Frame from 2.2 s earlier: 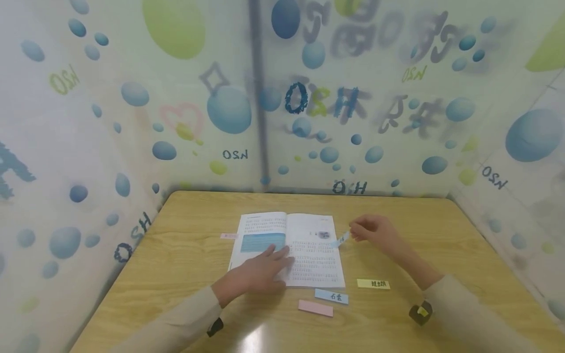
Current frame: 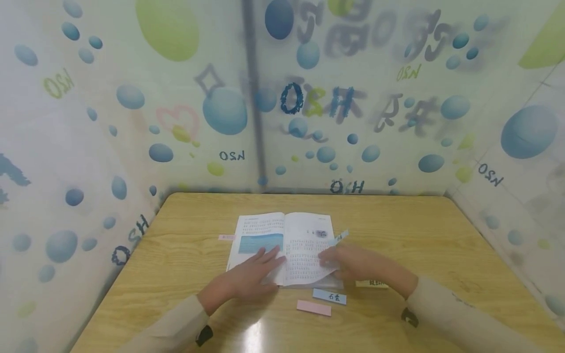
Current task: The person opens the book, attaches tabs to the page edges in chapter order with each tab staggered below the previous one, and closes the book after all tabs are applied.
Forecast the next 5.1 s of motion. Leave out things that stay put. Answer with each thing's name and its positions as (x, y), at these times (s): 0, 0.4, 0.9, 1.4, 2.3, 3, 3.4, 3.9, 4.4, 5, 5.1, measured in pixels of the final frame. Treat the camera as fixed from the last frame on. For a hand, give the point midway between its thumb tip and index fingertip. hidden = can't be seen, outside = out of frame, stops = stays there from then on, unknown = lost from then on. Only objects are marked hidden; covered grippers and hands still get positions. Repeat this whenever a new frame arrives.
single blue sticky tab: (341, 236) (337, 232) (338, 231) (286, 207) hidden (224, 245) stops
left hand: (276, 272) (297, 269) (297, 268) (279, 250) (264, 249) (275, 266) (284, 264) (295, 261) (288, 261) stops
right hand: (322, 270) (317, 262) (322, 261) (337, 244) (322, 265) (321, 271) (314, 280) (305, 282) (310, 281) (319, 277) (320, 276)

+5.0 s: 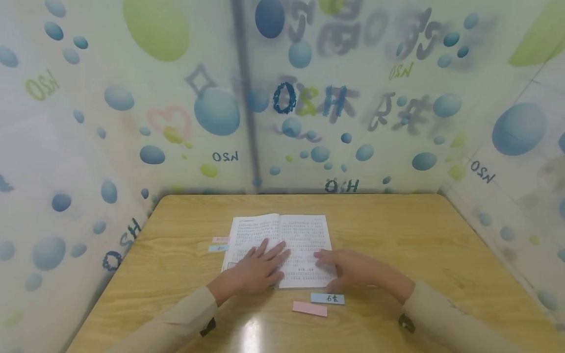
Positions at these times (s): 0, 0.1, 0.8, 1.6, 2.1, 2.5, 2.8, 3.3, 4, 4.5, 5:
right hand: (314, 277) (316, 277) (318, 277) (315, 257) (318, 250) (325, 241) (327, 250) (321, 260) (307, 277) (310, 277) (316, 274)

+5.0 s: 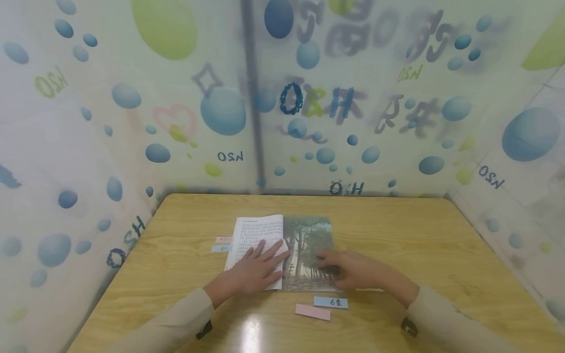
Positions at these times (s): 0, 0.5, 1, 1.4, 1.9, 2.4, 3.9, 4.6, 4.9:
right hand: (320, 277) (323, 272) (320, 261) (319, 256) (328, 242) (334, 244) (322, 266) (306, 280) (302, 280)

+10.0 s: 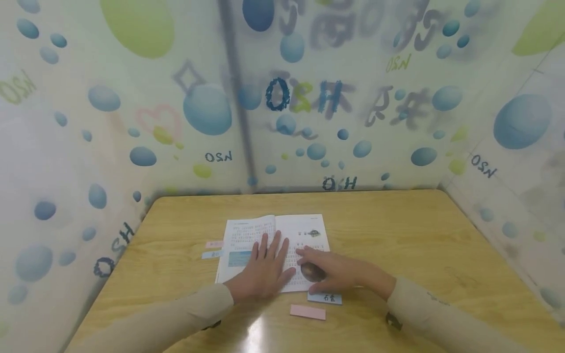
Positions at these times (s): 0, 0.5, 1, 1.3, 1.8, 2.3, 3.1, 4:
yellow sticky tab pad: hidden hidden (366, 282) (366, 282) (366, 282) (364, 281) (353, 249) (309, 247)
left hand: (286, 253) (286, 274) (285, 263) unknown
right hand: (298, 273) (298, 272) (313, 255) (344, 248) (361, 281) (367, 285) (356, 255) (307, 252)

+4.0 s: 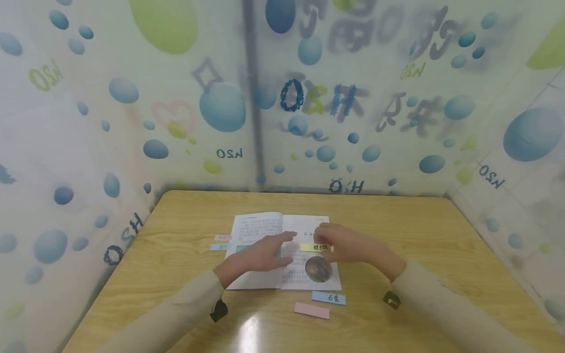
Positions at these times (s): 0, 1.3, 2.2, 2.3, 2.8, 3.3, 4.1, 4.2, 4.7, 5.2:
yellow sticky tab pad: (316, 247) (304, 247) (303, 246) (303, 245) (301, 245) (299, 250) (287, 281) (287, 287) (281, 293) (280, 296)
single yellow sticky tab: hidden hidden hidden hidden hidden (301, 244) (332, 229) stops
left hand: (290, 248) (292, 251) (290, 249) (290, 248) (289, 248) (291, 252) (276, 284) (274, 289) (268, 295) (260, 277)
right hand: (314, 252) (304, 252) (306, 249) (306, 248) (305, 246) (298, 243) (336, 229) stops

